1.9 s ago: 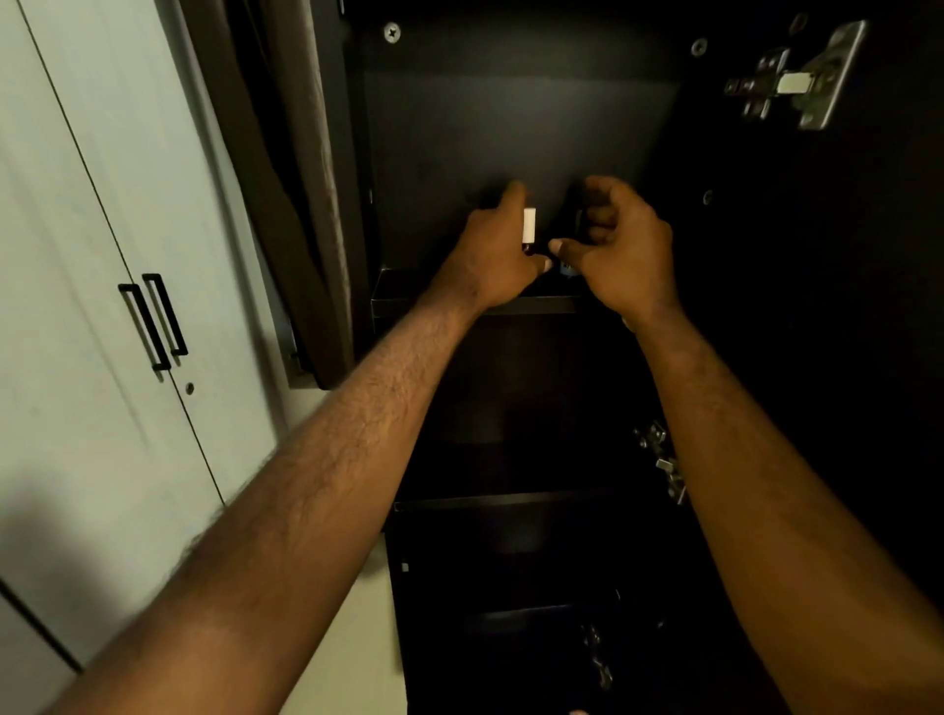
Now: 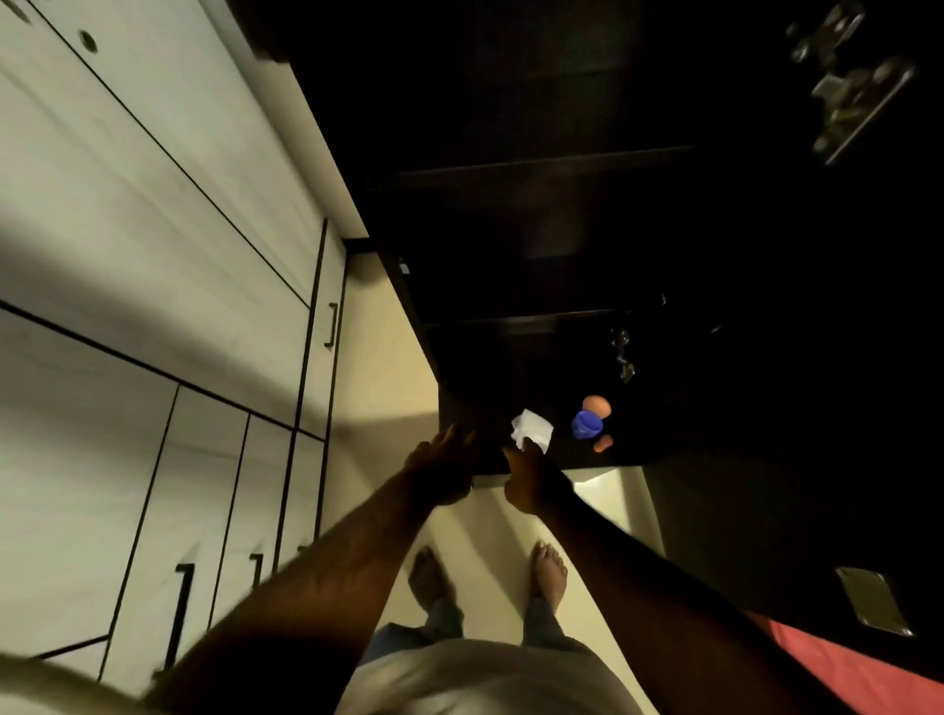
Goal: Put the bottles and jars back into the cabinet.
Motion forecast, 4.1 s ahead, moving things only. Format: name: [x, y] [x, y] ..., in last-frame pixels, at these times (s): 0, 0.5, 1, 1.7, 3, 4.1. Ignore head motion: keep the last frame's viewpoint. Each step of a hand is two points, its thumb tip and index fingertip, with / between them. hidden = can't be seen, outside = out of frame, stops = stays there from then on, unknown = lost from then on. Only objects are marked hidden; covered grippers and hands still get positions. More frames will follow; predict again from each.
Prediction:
white wipe: [533, 429] [516, 403] [494, 369] [391, 142] [698, 71] [563, 107]

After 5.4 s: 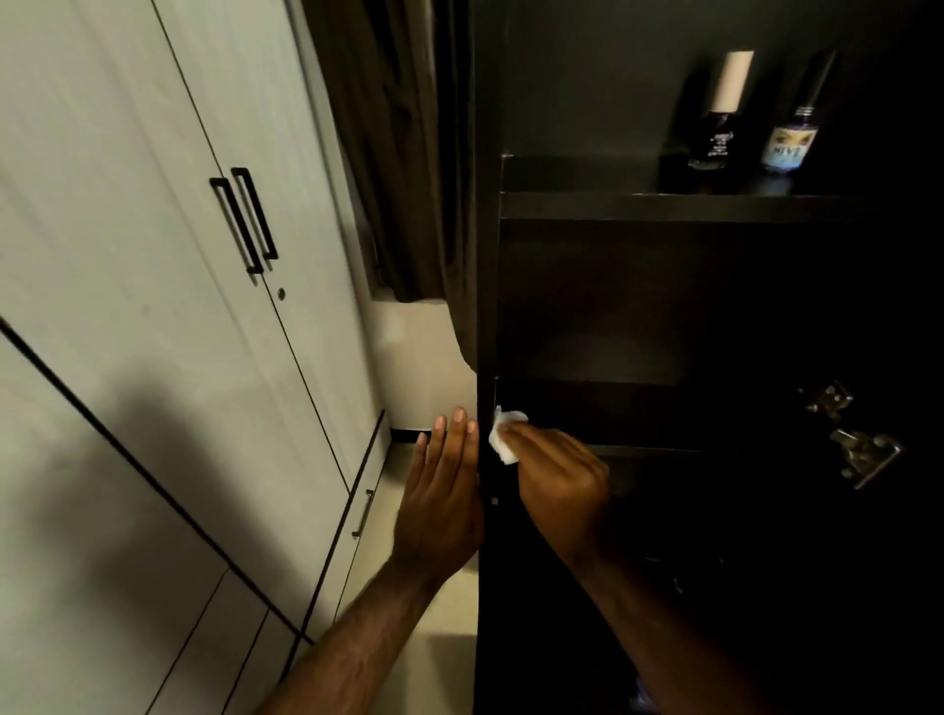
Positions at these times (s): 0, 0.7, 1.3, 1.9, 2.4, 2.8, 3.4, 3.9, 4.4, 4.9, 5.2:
white wipe: [504, 435] [477, 292] [480, 322] [512, 321] [516, 245] [516, 249] [553, 339] [607, 375] [606, 341] [718, 345] [708, 328]
left hand: [480, 475]/[470, 419] [480, 457]/[454, 396] [497, 466]/[460, 409] [505, 441]/[479, 385] unknown
right hand: [514, 442]/[510, 423] [479, 364]/[482, 303] [465, 406]/[480, 333] [475, 376]/[500, 329] [447, 307]/[501, 242] [475, 285]/[489, 263] [570, 353]/[551, 343] [606, 383]/[603, 371] [601, 346]/[607, 345] [714, 359]/[709, 345] [699, 328]/[699, 337]

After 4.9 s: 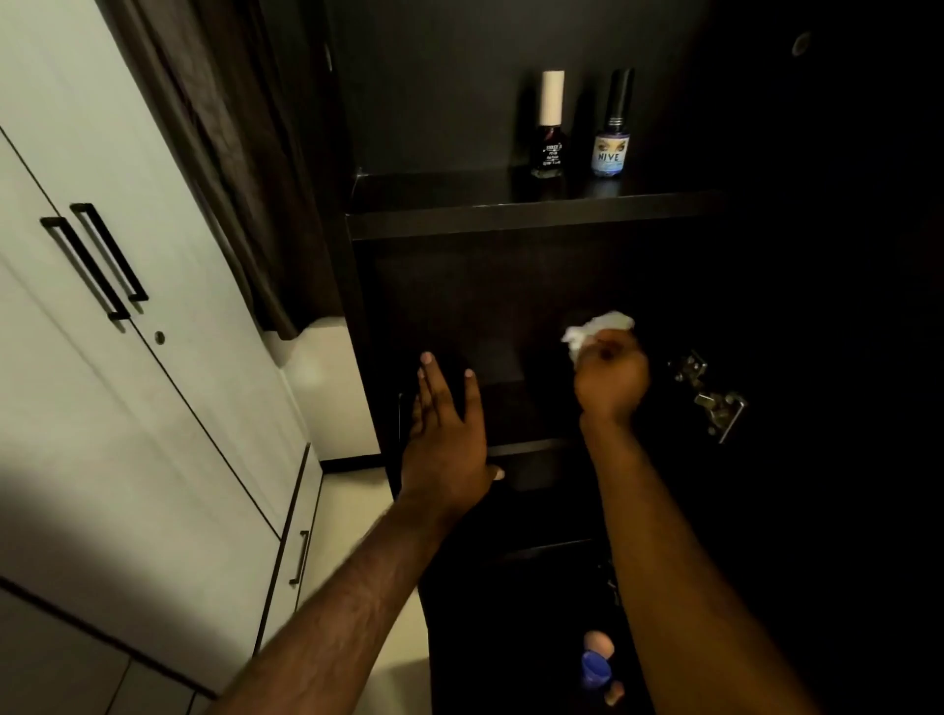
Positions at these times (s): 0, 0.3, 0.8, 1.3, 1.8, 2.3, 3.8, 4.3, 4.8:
white wipe: [594, 332] [582, 318] [508, 325] [500, 303] [561, 305] [519, 281] [680, 242] [406, 280] [666, 282]
left hand: [509, 465]/[466, 365] [505, 451]/[468, 384] [486, 447]/[458, 391] [486, 436]/[457, 390] [482, 455]/[459, 401] [489, 441]/[456, 395] [484, 459]/[458, 401] [487, 460]/[466, 446] [487, 460]/[458, 401]
right hand: [593, 344]/[587, 333] [575, 319]/[577, 327] [509, 327]/[511, 338] [503, 314]/[506, 304] [563, 322]/[567, 302] [499, 344]/[512, 287] [604, 246]/[662, 234] [407, 365]/[388, 300] [598, 282]/[660, 280]

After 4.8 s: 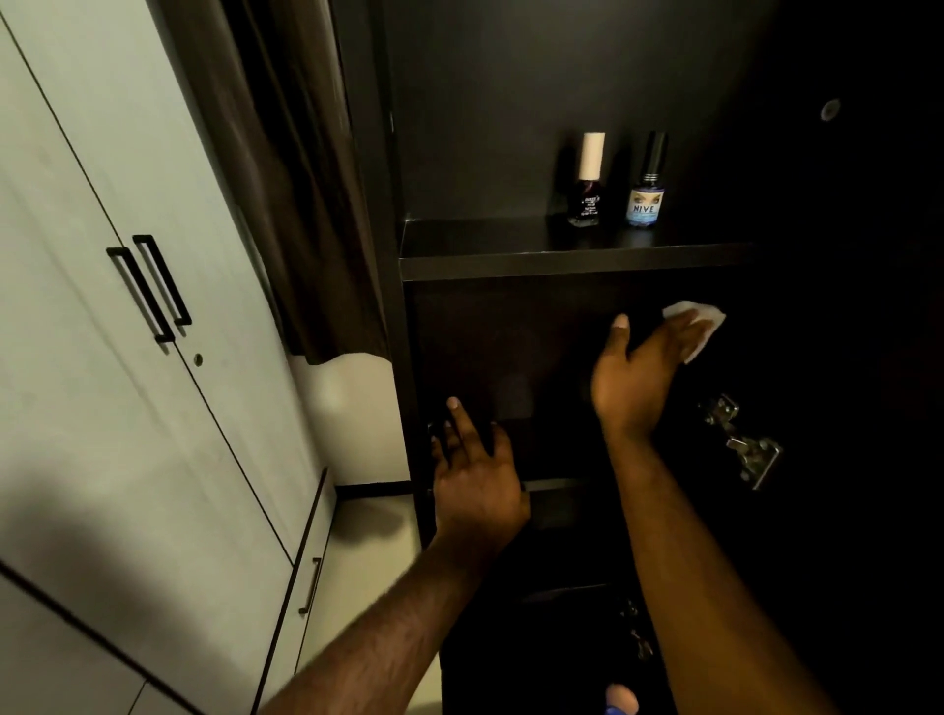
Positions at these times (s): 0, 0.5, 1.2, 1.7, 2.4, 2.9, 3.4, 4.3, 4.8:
white wipe: [698, 326] [447, 293] [714, 298] [726, 321] [728, 294] [690, 396] [681, 398] [637, 278] [601, 277]
left hand: [514, 496]/[487, 434] [532, 464]/[502, 472] [525, 492]/[493, 425] [513, 502]/[484, 439] [510, 505]/[483, 444] [518, 500]/[488, 434] [519, 498]/[488, 431] [510, 495]/[487, 432] [508, 492]/[479, 444]
right hand: [629, 324]/[691, 324] [442, 359]/[425, 293] [723, 335]/[719, 322] [713, 368]/[714, 362] [672, 369]/[715, 312] [676, 435]/[681, 428] [674, 459]/[664, 418] [711, 262]/[639, 251] [756, 289]/[592, 270]

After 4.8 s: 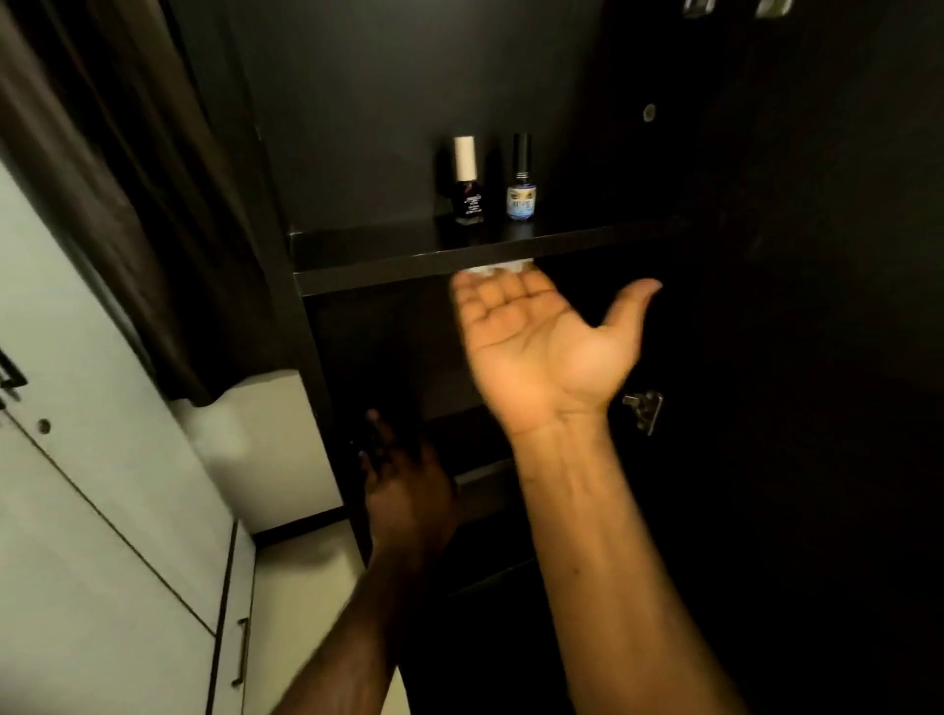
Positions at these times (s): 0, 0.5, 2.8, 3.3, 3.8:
white wipe: [499, 267] [403, 283] hidden [463, 291] [604, 265]
right hand: [625, 262]/[489, 262] [557, 260]/[409, 275] [337, 251]/[308, 253] [447, 278]/[454, 270] [625, 300]/[618, 259]

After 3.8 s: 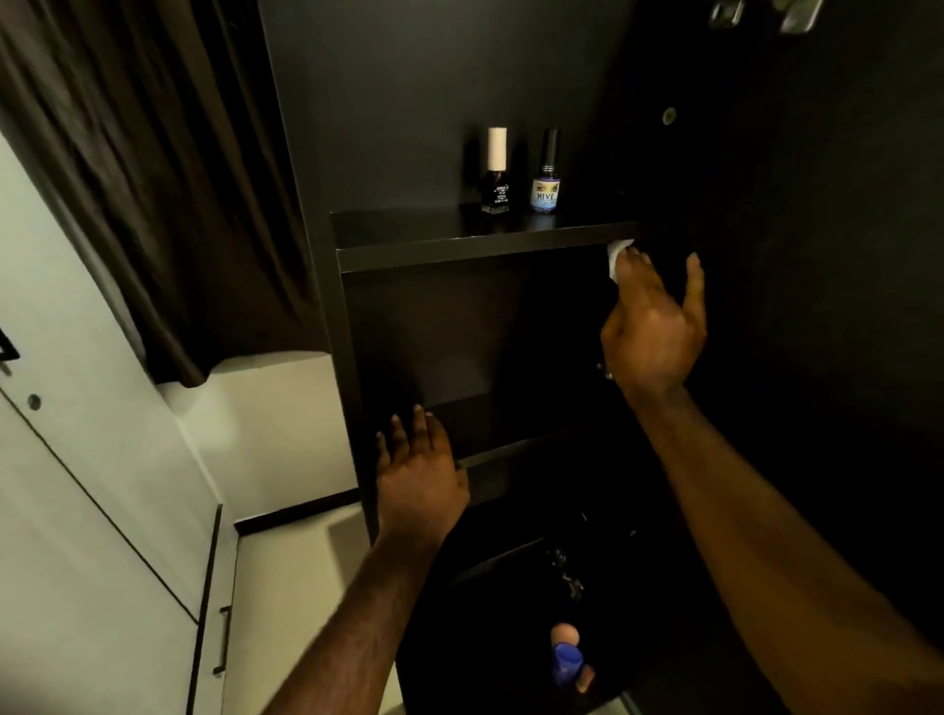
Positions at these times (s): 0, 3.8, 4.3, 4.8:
white wipe: [618, 258] [514, 692] stops
small orange lip balm tube: [586, 678] [581, 687] [598, 689] [625, 659]
right hand: [633, 293]/[627, 254] [588, 661]/[586, 674] [597, 677]/[596, 682] [625, 645]/[633, 639]

